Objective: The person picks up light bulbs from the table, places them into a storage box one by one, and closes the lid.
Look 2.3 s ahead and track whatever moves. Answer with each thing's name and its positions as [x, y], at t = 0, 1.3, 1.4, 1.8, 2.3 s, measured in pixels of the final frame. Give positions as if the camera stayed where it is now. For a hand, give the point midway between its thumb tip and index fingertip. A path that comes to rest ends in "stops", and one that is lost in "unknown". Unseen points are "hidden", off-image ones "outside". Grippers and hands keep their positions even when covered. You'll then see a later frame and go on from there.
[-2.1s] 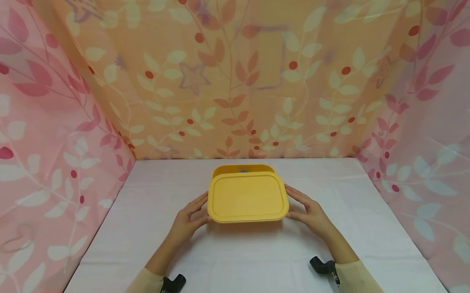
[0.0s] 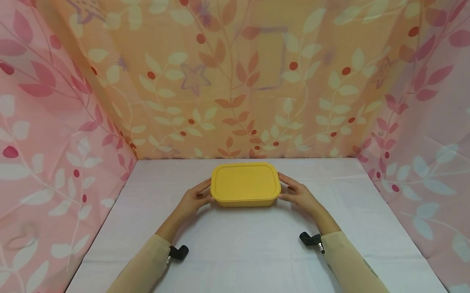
right hand: [277, 186] [277, 188] [277, 189] [278, 190] [280, 196]

